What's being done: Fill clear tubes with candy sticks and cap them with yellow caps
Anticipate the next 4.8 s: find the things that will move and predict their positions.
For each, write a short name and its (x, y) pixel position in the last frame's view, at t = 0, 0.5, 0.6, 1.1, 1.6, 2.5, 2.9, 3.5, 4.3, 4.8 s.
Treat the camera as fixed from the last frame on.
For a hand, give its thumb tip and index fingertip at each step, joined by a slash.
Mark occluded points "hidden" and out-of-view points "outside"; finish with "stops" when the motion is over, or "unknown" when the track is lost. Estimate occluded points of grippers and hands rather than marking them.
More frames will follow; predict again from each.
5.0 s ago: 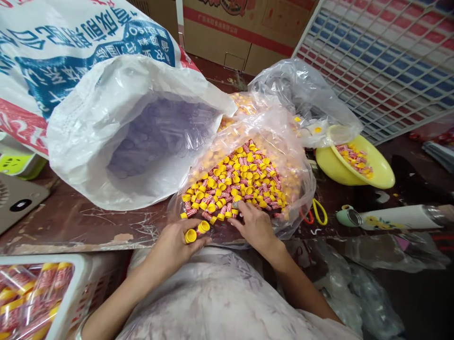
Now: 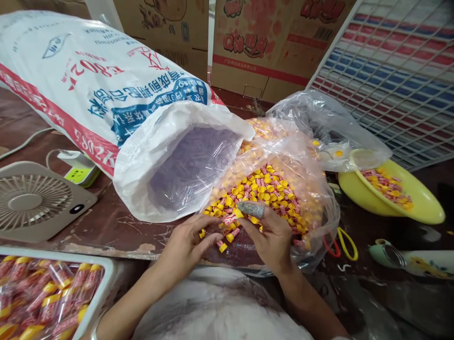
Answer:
clear plastic tube: (213, 228) (224, 249) (221, 244) (192, 210) (204, 246) (185, 206) (174, 207) (185, 238) (180, 250) hidden
candy stick with yellow cap: (232, 217) (228, 234) (220, 235) hidden hidden hidden hidden hidden hidden hidden
candy stick with yellow cap: hidden hidden hidden hidden (236, 229) (188, 199) (183, 199) (195, 225) (193, 241) hidden
candy stick with yellow cap: hidden hidden hidden hidden hidden (216, 246) (218, 242) (217, 244) (206, 243) hidden
left hand: (221, 234)/(222, 224) (235, 242)/(231, 245) (234, 246)/(230, 242) (187, 209)/(190, 206) (224, 246)/(225, 238) (183, 206)/(180, 206) (192, 206)/(185, 209) (208, 226)/(208, 232) (206, 247)/(203, 254) unknown
right hand: (242, 218)/(241, 210) (211, 256)/(225, 230) (211, 259)/(220, 230) (235, 239)/(233, 239) (246, 227)/(244, 218) (232, 243)/(235, 246) (222, 250)/(222, 248) (229, 244)/(236, 255) (212, 255)/(210, 221) (253, 222)/(249, 210)

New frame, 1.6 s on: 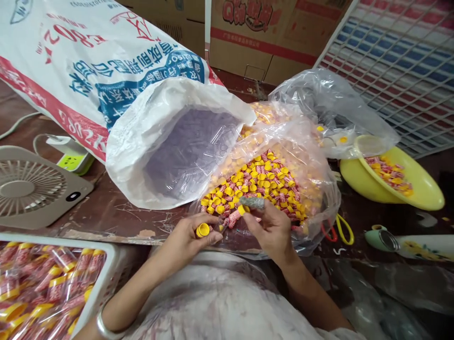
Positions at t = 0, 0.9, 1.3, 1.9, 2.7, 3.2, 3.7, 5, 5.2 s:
clear plastic tube: (203, 231) (184, 193) (172, 194) (184, 224) (179, 236) hidden hidden hidden hidden
candy stick with yellow cap: (236, 215) (187, 186) (181, 186) (194, 211) (192, 227) hidden hidden hidden hidden
candy stick with yellow cap: hidden (216, 232) (217, 228) (216, 230) (205, 229) hidden hidden hidden hidden
clear tube with yellow-capped candy: hidden hidden hidden hidden hidden hidden hidden (221, 216) (213, 200)
left hand: (224, 232)/(225, 224) (182, 193)/(179, 193) (191, 193)/(184, 196) (207, 212)/(207, 218) (206, 233)/(202, 239) unknown
right hand: (246, 213)/(244, 205) (231, 229)/(234, 232) (222, 235)/(221, 233) (229, 230)/(236, 240) (211, 240)/(209, 207) (252, 208)/(249, 198) (244, 208)/(239, 208) (205, 233)/(218, 210) (223, 224)/(236, 192)

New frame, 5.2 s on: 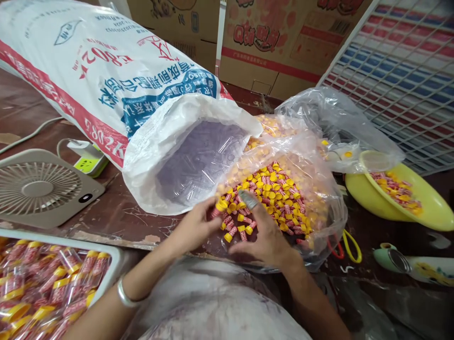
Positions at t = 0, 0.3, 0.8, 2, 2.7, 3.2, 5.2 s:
clear tube with yellow-capped candy: (219, 209) (208, 190) (211, 228) (207, 218) (189, 210) (211, 233) hidden
candy stick with yellow cap: hidden hidden (245, 209) (219, 217) (197, 202) (223, 230) hidden
left hand: (222, 215)/(225, 212) (200, 186)/(204, 188) (232, 233)/(234, 225) (227, 224)/(222, 225) (206, 210)/(202, 205) (236, 240)/(226, 244) unknown
right hand: (229, 233)/(242, 202) (250, 219)/(248, 221) (247, 211)/(252, 203) (228, 243)/(239, 209) (245, 228)/(247, 228) (237, 232)/(236, 228) (261, 211)/(263, 209)

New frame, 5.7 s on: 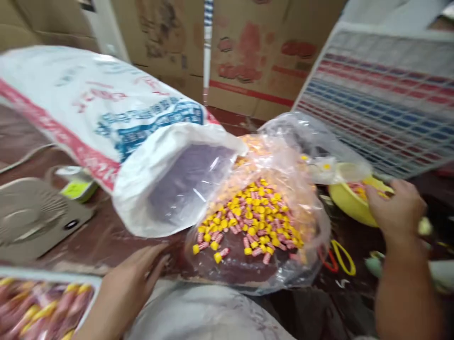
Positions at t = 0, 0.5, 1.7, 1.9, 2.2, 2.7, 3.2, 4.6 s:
clear tube with yellow-capped candy: hidden hidden (210, 260) (205, 255) (206, 253) (181, 215) (169, 241) (181, 219)
right hand: (360, 179)/(369, 191) (257, 243)/(255, 248) (218, 254)/(213, 254) (200, 285)/(206, 251) (198, 280)/(207, 242) (214, 249)/(210, 249) (229, 226)/(235, 219) (209, 248)/(207, 250)

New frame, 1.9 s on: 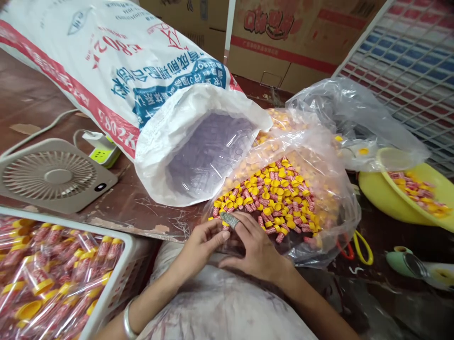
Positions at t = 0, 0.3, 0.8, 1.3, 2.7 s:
clear tube with yellow-capped candy: (225, 227) (225, 226) (200, 187) (191, 210) (200, 191)
left hand: (235, 232)/(231, 238) (232, 231)/(230, 227) (193, 186)/(196, 183) (215, 208)/(216, 201) (195, 189)/(205, 191)
right hand: (219, 252)/(225, 224) (216, 247)/(227, 216) (231, 223)/(227, 222) (250, 203)/(258, 198) (226, 221)/(224, 222)

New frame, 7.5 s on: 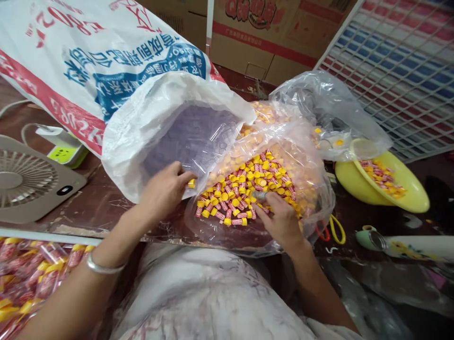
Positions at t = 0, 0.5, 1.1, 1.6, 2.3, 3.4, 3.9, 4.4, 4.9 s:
clear tube with yellow-capped candy: (192, 183) (195, 190) (201, 220) (203, 215) (168, 179) (205, 226) (201, 226) (196, 226) (207, 243)
candy stick with yellow cap: hidden (244, 221) (223, 212) (214, 215) (181, 176) (214, 220) hidden hidden hidden
clear plastic tube: hidden hidden hidden hidden (193, 189) hidden hidden (214, 246) (228, 269)
left hand: (188, 186)/(197, 184) (193, 186)/(204, 183) (218, 224)/(218, 219) (222, 220)/(219, 219) (196, 186)/(194, 187) (216, 229)/(215, 233) (194, 235)/(206, 230) (222, 236)/(220, 236) (232, 253)/(227, 258)
right hand: (250, 209)/(254, 205) (245, 223)/(246, 223) (229, 213)/(230, 204) (209, 241)/(219, 205) (237, 220)/(232, 226) (219, 221)/(236, 230) (225, 223)/(235, 226) (237, 212)/(238, 210) (231, 216)/(231, 228)

